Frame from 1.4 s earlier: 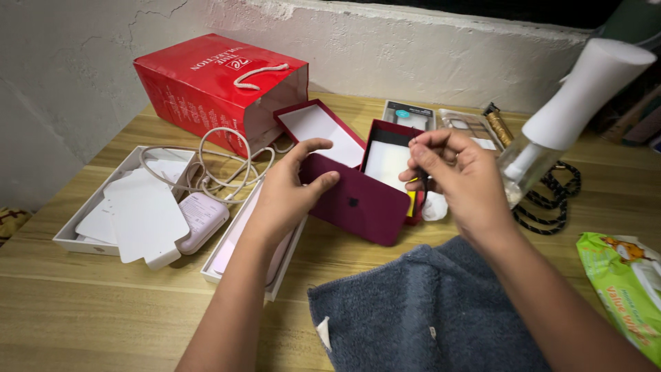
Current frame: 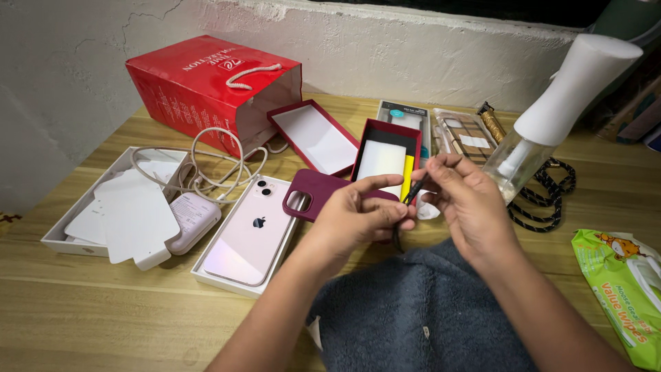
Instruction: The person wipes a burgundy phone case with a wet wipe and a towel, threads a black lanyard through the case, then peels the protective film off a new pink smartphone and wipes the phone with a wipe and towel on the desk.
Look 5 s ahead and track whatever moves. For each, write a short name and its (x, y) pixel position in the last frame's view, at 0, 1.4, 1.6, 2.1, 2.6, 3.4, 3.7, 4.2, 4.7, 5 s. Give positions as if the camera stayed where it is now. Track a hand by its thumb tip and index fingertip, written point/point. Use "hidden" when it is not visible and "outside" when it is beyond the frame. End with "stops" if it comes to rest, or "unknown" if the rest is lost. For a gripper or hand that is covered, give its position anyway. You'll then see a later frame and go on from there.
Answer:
burgundy phone case: (336, 196) (336, 196) (336, 196) (336, 196) (336, 196) (336, 196) (351, 214) (346, 212) (354, 194) (369, 174)
black lanyard strap: (408, 199) (391, 180) (392, 179) (395, 171) (397, 182) (415, 198) (441, 226) (443, 245) (439, 233) (433, 233)
left hand: (398, 207)/(400, 181) (333, 190)/(338, 160) (332, 184)/(334, 165) (337, 180)/(332, 161) (339, 183)/(338, 161) (353, 192)/(358, 168) (342, 251)/(355, 180) (338, 250)/(346, 171) (340, 227)/(358, 147) (358, 177)/(325, 120)
right hand: (436, 162)/(430, 164) (458, 156)/(454, 157) (458, 156)/(454, 160) (453, 162)/(451, 167) (459, 164)/(463, 168) (458, 156)/(454, 163) (455, 151)/(447, 156) (413, 187)/(410, 189) (406, 191)/(401, 183) (410, 184)/(409, 176)

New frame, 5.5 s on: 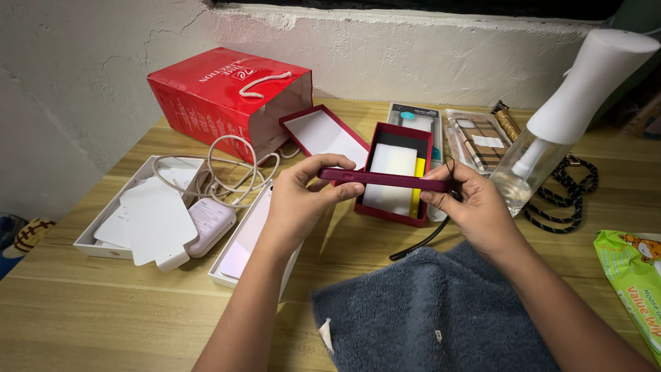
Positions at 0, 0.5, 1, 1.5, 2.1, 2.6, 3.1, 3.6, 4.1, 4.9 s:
burgundy phone case: (384, 180) (383, 176) (393, 184) (385, 190) (377, 185) (378, 174) (369, 175) (379, 186) (355, 161) (370, 174)
black lanyard strap: (432, 236) (433, 236) (444, 237) (444, 238) (443, 237) (445, 242) (442, 244) (442, 243) (440, 238) (423, 237)
left hand: (358, 188)/(351, 169) (348, 182)/(340, 151) (343, 172)/(340, 165) (331, 170)/(333, 177) (313, 153)/(327, 164) (325, 154)/(329, 151) (340, 160)/(323, 150) (352, 163)/(340, 154) (385, 190)/(323, 118) (384, 213)/(406, 163)
right hand: (423, 196)/(426, 190) (425, 194)/(426, 187) (442, 171)/(431, 167) (447, 165)/(412, 169) (415, 205)/(405, 178) (424, 189)/(405, 188) (431, 179)/(396, 209) (431, 178)/(397, 194) (425, 186)/(395, 195) (419, 190)/(416, 179)

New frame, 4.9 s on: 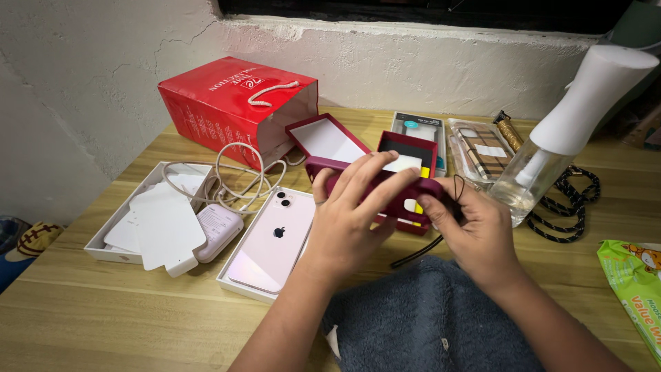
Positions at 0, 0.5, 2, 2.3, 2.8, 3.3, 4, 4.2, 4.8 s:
burgundy phone case: (377, 184) (396, 182) (368, 170) (355, 159) (331, 140) (326, 140) (381, 165) (389, 176) (379, 177)
black lanyard strap: (428, 247) (435, 239) (404, 242) (406, 203) (412, 186) (409, 200) stops
left hand: (389, 223)/(412, 174) (341, 184)/(332, 152) (348, 184)/(344, 170) (335, 177)/(330, 164) (315, 161)/(306, 162) (309, 166)/(299, 168) (353, 192)/(316, 162) (349, 195)/(325, 158) (327, 236)/(322, 189)
right hand: (424, 200)/(421, 190) (447, 188)/(440, 178) (433, 189)/(434, 157) (429, 159)/(433, 141) (420, 159)/(430, 138) (401, 153)/(411, 140) (410, 160)/(408, 165) (415, 170)/(414, 173) (451, 215)/(446, 191)

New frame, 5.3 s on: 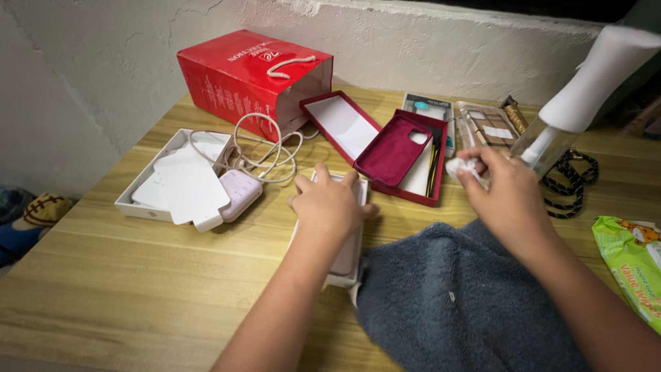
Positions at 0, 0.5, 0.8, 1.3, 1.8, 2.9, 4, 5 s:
crumpled white wet wipe: (462, 167) (360, 234) (354, 204) (348, 189) (341, 265) (339, 251) (338, 178) (330, 170)
left hand: (377, 215)/(351, 177) (336, 194)/(340, 173) (333, 191)/(337, 175) (329, 192)/(336, 178) (331, 193)/(332, 176) (327, 200)/(333, 177) (327, 200)/(331, 176) (328, 196)/(328, 171)
right hand: (463, 176)/(463, 161) (356, 243)/(358, 229) (367, 215)/(359, 205) (363, 203)/(354, 193) (373, 284)/(343, 273) (366, 277)/(339, 260) (361, 195)/(350, 186) (352, 184)/(340, 175)

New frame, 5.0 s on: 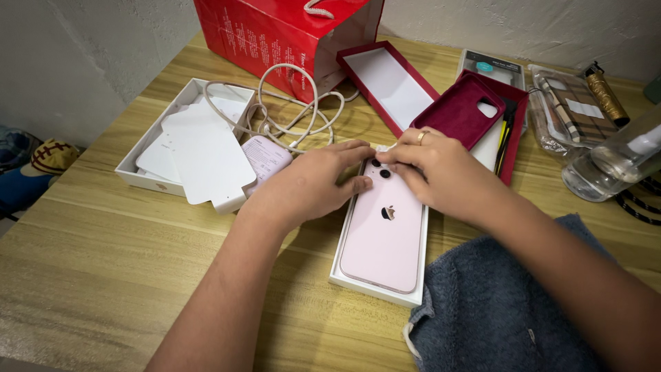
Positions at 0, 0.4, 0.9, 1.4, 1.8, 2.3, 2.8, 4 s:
crumpled white wet wipe: (383, 154) (391, 190) (369, 167) (370, 160) (367, 173) (351, 229) (367, 274) (353, 219)
left hand: (367, 184)/(367, 151) (357, 186)/(367, 157) (362, 188)/(366, 153) (357, 189)/(363, 151) (357, 188)/(367, 155) (353, 190)/(368, 156) (364, 195)/(366, 156) (354, 199)/(369, 161)
right hand: (398, 170)/(383, 157) (405, 211)/(387, 196) (382, 198)/(364, 171) (373, 184)/(365, 168) (367, 194)/(362, 181) (369, 260)/(349, 239) (401, 298)/(366, 285) (378, 244)/(352, 231)

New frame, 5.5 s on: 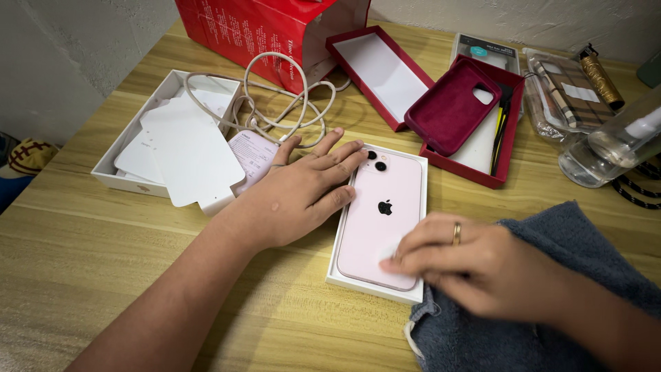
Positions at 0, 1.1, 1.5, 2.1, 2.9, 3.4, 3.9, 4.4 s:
crumpled white wet wipe: (390, 256) (376, 184) (363, 195) (401, 162) (385, 147) (383, 145) (390, 154) (392, 163)
right hand: (425, 277)/(388, 266) (398, 199)/(372, 187) (391, 219)/(361, 202) (416, 180)/(397, 166) (400, 165)/(383, 153) (395, 162)/(384, 150) (398, 171)/(396, 160) (397, 173)/(397, 164)

